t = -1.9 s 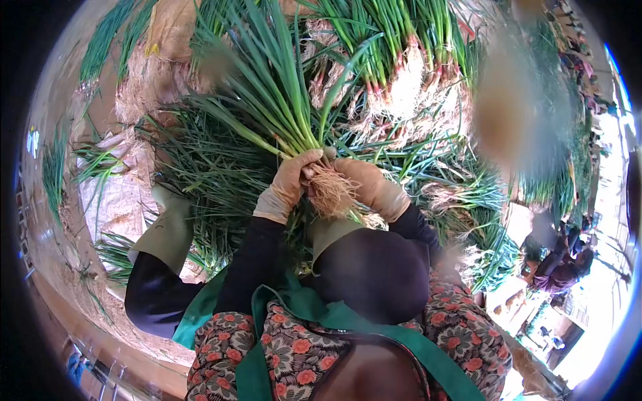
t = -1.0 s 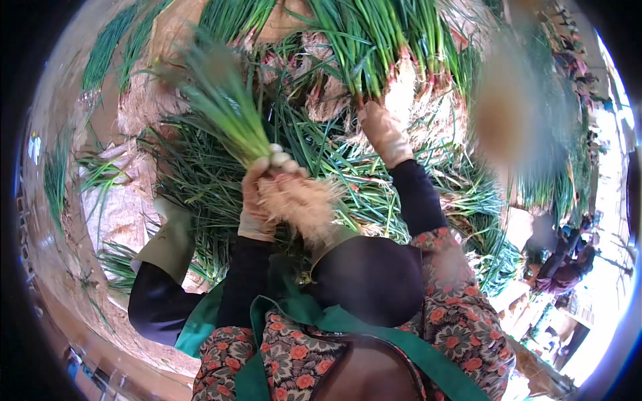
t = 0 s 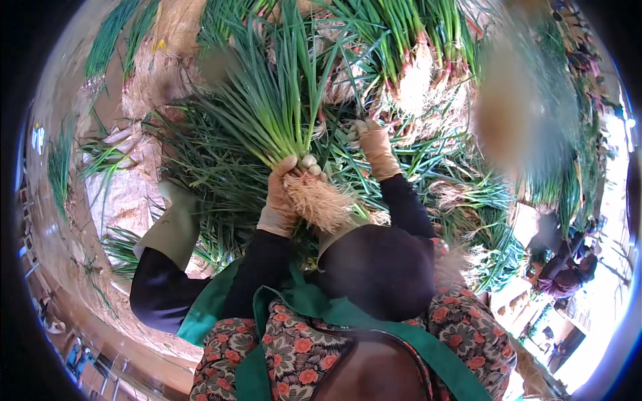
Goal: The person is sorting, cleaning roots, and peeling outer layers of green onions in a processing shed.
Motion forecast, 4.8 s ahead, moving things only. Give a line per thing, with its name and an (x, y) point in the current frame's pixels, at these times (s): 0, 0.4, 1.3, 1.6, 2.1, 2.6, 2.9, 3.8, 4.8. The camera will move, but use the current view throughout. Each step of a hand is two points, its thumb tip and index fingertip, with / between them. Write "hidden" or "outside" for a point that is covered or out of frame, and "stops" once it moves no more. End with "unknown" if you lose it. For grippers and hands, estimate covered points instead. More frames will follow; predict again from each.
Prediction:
bunch of green onions: (278, 122) (272, 118) (284, 124) (273, 121) (299, 106) (314, 101) (311, 108) (299, 117) (191, 116)
left hand: (295, 158)/(310, 152) (292, 149)/(306, 139) (299, 162)/(315, 158) (277, 162)/(294, 151) (321, 152)/(333, 140) (340, 152)/(347, 140) (332, 144)/(344, 146) (326, 155)/(337, 159) (146, 194)/(182, 157)
right hand: (352, 123)/(347, 126) (313, 97)/(324, 95) (313, 114)/(311, 125) (347, 149)/(349, 147) (384, 99)/(391, 101) (372, 105)/(381, 102) (357, 168)/(350, 155) (357, 143)/(367, 146) (316, 208)/(304, 187)

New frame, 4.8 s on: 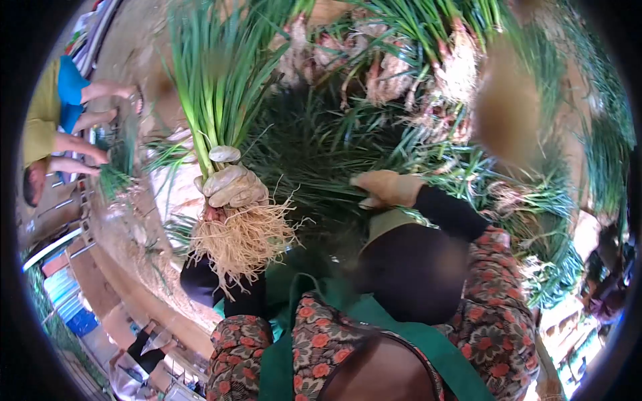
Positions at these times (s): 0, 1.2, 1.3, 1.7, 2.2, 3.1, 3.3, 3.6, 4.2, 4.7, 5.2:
bunch of green onions: (219, 125) (200, 139) (174, 153) (121, 215) (192, 233) (185, 228) stops
bunch of green onions: hidden hidden hidden hidden hidden hidden hidden hidden (429, 17) (399, 83) (389, 94)
left hand: (188, 186)/(214, 158) (187, 188)/(208, 160) (165, 200)/(182, 172) (126, 227)/(131, 222) (199, 230)/(203, 226) (296, 226)/(292, 219) (304, 236)/(301, 227) (267, 245)/(264, 237) (252, 117)/(280, 92) (391, 125)/(401, 134) (382, 127)/(402, 132)
right hand: (365, 204)/(355, 183) (266, 107)/(261, 106) (311, 115)/(303, 103) (401, 155)/(402, 144) (399, 181)/(404, 171) (380, 186)/(387, 174) (395, 184)/(384, 178) (392, 128)/(387, 115) (446, 74)/(453, 68) (407, 101)/(384, 101) (407, 129)/(408, 126)

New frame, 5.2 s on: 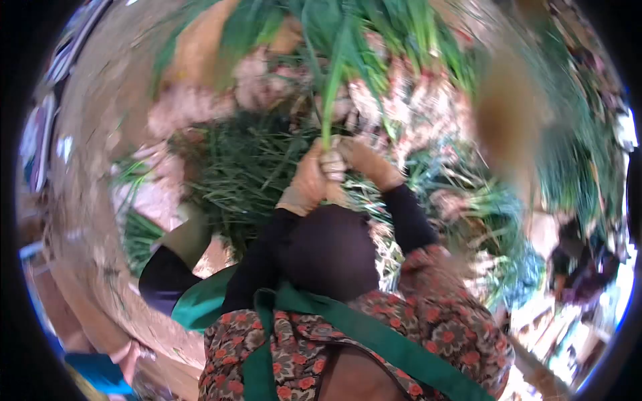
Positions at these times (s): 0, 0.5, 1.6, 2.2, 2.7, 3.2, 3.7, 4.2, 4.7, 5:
bunch of green onions: (329, 112) hidden hidden (296, 119) (300, 132) (281, 131) (283, 131) (287, 128) (293, 123) (294, 134)
left hand: (321, 138)/(338, 141) (337, 143)/(347, 150) (301, 144)/(314, 142) (321, 138)/(329, 130) (323, 150)/(322, 149) (292, 150)/(297, 147) (303, 145)/(306, 143) (295, 150)/(303, 144) (309, 136)/(321, 135) (309, 148)/(314, 147)
right hand: (346, 144)/(347, 141) (328, 165)/(326, 165) (371, 189)/(368, 184) (349, 84)/(357, 80) (323, 130)/(317, 128) (329, 144)/(327, 142) (317, 161)/(318, 155) (318, 144)/(317, 141) (330, 152)/(329, 150) (329, 141)/(323, 142)

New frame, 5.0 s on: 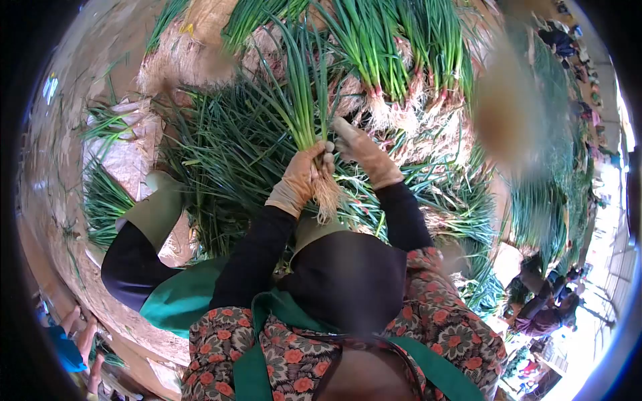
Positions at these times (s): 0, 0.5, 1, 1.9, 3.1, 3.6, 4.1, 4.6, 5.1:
bunch of green onions: (304, 120) (290, 115) (302, 115) (296, 120) (289, 124) (260, 121) (273, 115) (289, 132) (291, 134)
left hand: (317, 140)/(323, 140) (308, 135)/(311, 130) (320, 134)/(326, 136) (316, 138)/(322, 141) (313, 150)/(317, 147) (267, 141)/(282, 134) (303, 132)/(306, 131) (320, 158)/(320, 158) (318, 158)/(319, 159)
right hand: (341, 137)/(333, 136) (346, 155)/(345, 145) (333, 151)/(333, 150) (330, 130)/(332, 129) (342, 128)/(341, 123) (335, 186)/(334, 182) (323, 143)/(329, 140) (323, 135)/(332, 138) (369, 195)/(373, 194)

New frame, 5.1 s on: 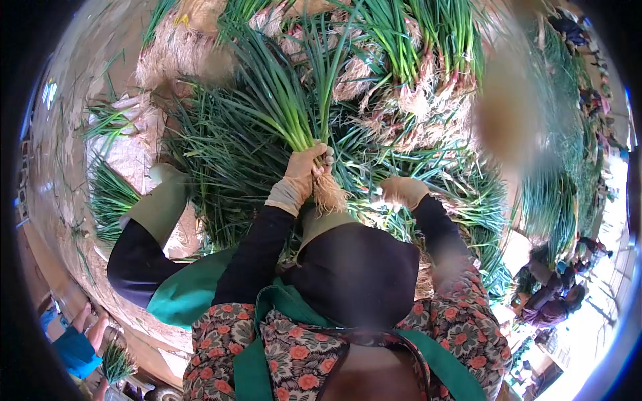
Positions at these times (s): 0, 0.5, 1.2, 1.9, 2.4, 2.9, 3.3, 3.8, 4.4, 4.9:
bunch of green onions: (294, 120) (298, 120) (307, 107) (297, 113) (292, 111) (291, 103) (310, 93) (312, 108) (314, 107) (313, 101)
left hand: (323, 145)/(324, 145) (323, 144)/(327, 144) (320, 128)/(335, 121) (315, 137)/(326, 144) (310, 139)/(326, 132) (315, 125)/(321, 120) (341, 118)/(349, 121) (342, 137)/(347, 138) (322, 129)/(335, 108) (343, 124)/(350, 129)
right hand: (377, 182)/(382, 181) (358, 140)/(357, 130) (382, 124)/(382, 115) (316, 127)/(316, 130) (329, 139)/(337, 137) (346, 150)/(350, 146) (383, 103)/(390, 99) (339, 123)/(337, 131) (332, 167)/(329, 163) (365, 133)/(366, 123)

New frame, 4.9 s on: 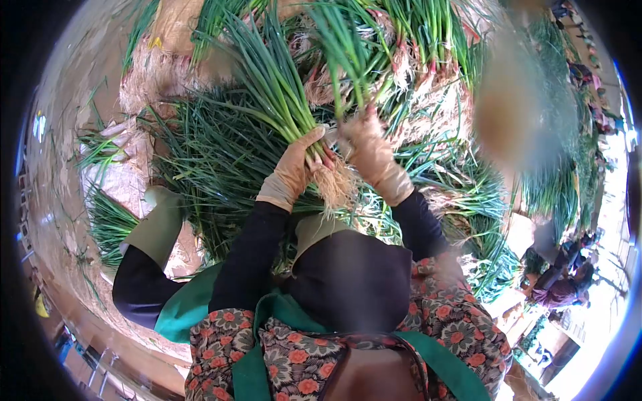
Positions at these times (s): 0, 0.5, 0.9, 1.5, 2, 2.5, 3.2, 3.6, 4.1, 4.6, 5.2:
bunch of green onions: (288, 112) (283, 126) (276, 127) (273, 131) (285, 123) (295, 85) (291, 115) (289, 120) (294, 117) (311, 105) (254, 118)
left hand: (320, 132)/(329, 136) (308, 156)/(316, 156) (300, 147)/(307, 149) (286, 152)/(299, 151) (309, 154)/(315, 157) (325, 105)/(333, 103) (315, 143)/(321, 146) (310, 150)/(318, 150) (313, 148)/(325, 145) (329, 172)/(338, 161) (302, 158)/(303, 162)
right hand: (345, 138)/(346, 127) (312, 156)/(312, 152) (318, 112)/(333, 104) (322, 165)/(329, 163) (318, 144)/(316, 139) (369, 89)/(376, 91) (351, 106)/(341, 109) (322, 122)/(314, 135) (361, 105)/(372, 111) (351, 152)/(343, 134) (325, 141)/(317, 127)

